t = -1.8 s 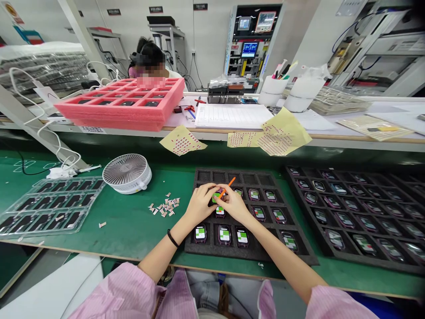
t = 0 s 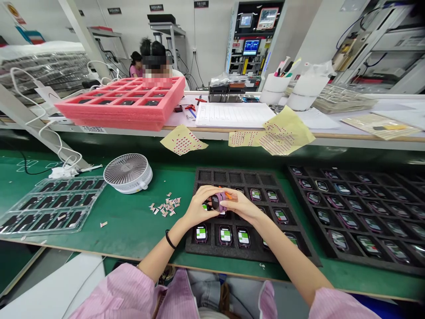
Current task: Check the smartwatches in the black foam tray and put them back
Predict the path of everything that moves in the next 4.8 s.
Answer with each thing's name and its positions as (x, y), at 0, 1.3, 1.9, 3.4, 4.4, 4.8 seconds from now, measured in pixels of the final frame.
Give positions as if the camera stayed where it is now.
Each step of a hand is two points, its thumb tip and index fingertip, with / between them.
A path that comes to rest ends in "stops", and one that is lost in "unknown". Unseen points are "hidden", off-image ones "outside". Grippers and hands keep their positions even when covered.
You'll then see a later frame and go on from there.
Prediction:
orange stick tool: (229, 196) (251, 181) (251, 191) (241, 191) (235, 194) (236, 194)
purple smartwatch: (214, 202) (213, 197) (213, 197) (215, 196) (215, 192) (216, 189)
purple smartwatch: (221, 201) (218, 196) (218, 196) (219, 196) (221, 189) (222, 188)
right hand: (219, 204)/(215, 194) (252, 176)/(236, 178) (259, 186)/(242, 193) (231, 189)/(232, 197) (221, 196)/(233, 199) (221, 195)/(234, 199)

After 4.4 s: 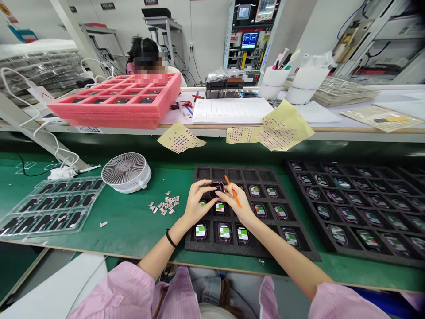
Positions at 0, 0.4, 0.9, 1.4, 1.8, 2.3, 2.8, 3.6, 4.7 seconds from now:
orange stick tool: (233, 191) (234, 191) (239, 189) (231, 175) (231, 168) (247, 179) (241, 185) (239, 182) (241, 181)
purple smartwatch: (212, 190) (214, 187) (207, 186) (203, 177) (204, 174) stops
purple smartwatch: (219, 187) (220, 186) (222, 187) (220, 176) stops
purple smartwatch: (222, 189) (222, 189) (222, 189) (222, 189) (222, 189) (222, 189) (221, 188) (215, 183) (216, 186)
left hand: (217, 198)/(215, 189) (216, 197)/(216, 192) (211, 192)/(207, 183) (205, 181)/(207, 167) (205, 178)/(210, 169) (223, 193)/(219, 185) (223, 194)/(219, 186) (221, 188)/(215, 178) (215, 184)/(216, 177)
right hand: (219, 194)/(232, 196) (219, 192)/(232, 196) (227, 186)/(237, 193) (220, 173)/(229, 179) (222, 169)/(226, 172) (240, 183)/(240, 183) (235, 182)/(233, 183) (230, 181)/(232, 183) (239, 180)/(233, 180)

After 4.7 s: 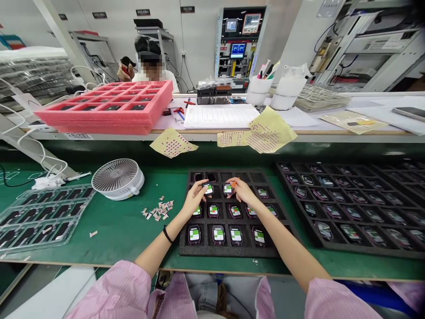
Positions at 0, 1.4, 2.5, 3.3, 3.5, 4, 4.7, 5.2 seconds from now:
purple smartwatch: (228, 189) (220, 185) (221, 187) (220, 186) (220, 184) stops
right hand: (231, 182)/(226, 183) (222, 184)/(219, 180) (222, 183)/(220, 181) (222, 185)/(220, 180) (220, 188)/(219, 179) (221, 186)/(221, 180) (220, 188)/(221, 178) (222, 184)/(222, 178)

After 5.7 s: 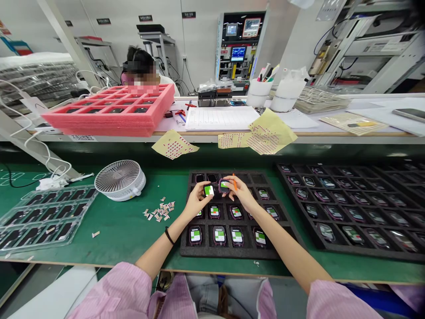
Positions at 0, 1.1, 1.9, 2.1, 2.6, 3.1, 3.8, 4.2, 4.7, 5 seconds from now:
left hand: (214, 195)/(211, 184) (212, 192)/(211, 182) (208, 188)/(209, 182) (208, 188)/(209, 182) (207, 188)/(209, 182) (207, 188)/(209, 182) (207, 188)/(209, 182) (208, 189)/(209, 182) (209, 189)/(209, 182) (212, 193)/(209, 182)

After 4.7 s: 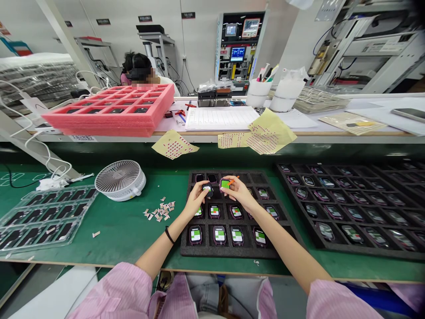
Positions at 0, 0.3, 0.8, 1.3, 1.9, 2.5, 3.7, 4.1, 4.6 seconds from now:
orange stick tool: (232, 184) (232, 182) (224, 187) (223, 190) (223, 194) (224, 189) (238, 184) stops
purple smartwatch: (207, 189) (207, 188) (214, 195) (212, 196) (211, 199) (212, 197) (209, 195) stops
purple smartwatch: (225, 184) (227, 185) (218, 190) (217, 193) (216, 197) (218, 195) (215, 194) stops
left hand: (209, 189)/(209, 182) (212, 193)/(209, 182) (215, 202)/(217, 189) (213, 201)/(216, 186) (217, 205)/(218, 188) (217, 203)/(217, 187) stops
right hand: (221, 189)/(223, 179) (225, 182)/(224, 180) (216, 191)/(214, 187) (215, 196)/(211, 186) (215, 200)/(213, 190) (218, 192)/(214, 182) (238, 179)/(229, 190) (235, 180)/(226, 191) (232, 183)/(223, 194)

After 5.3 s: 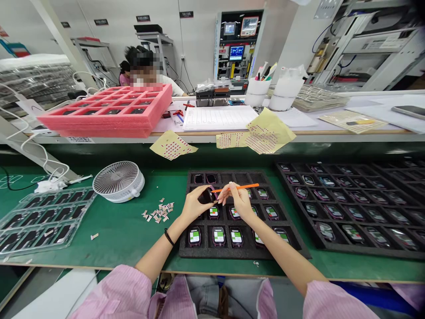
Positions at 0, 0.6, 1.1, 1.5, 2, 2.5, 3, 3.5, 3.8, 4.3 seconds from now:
orange stick tool: (236, 188) (235, 188) (232, 189) (227, 191) (229, 189) (231, 189) (233, 188) (232, 188) (230, 191) (224, 193)
purple smartwatch: (207, 196) (206, 197) (208, 196) (208, 192) (209, 191) (210, 192) (202, 185) (203, 186) (207, 191) (208, 197)
left hand: (214, 201)/(213, 188) (215, 202)/(213, 189) (215, 201)/(213, 188) (216, 201)/(214, 183) (215, 200)/(213, 183) (215, 200)/(212, 185) (208, 192)/(200, 180) (209, 193)/(201, 180) (210, 197)/(209, 183) (211, 202)/(214, 189)
right hand: (231, 183)/(222, 194) (230, 184)/(221, 196) (223, 187)/(225, 192) (215, 195)/(226, 195) (217, 194)/(229, 194) (220, 189)/(228, 194) (221, 189)/(231, 193) (222, 188)/(231, 192) (219, 193)/(228, 194) (217, 192)/(219, 197)

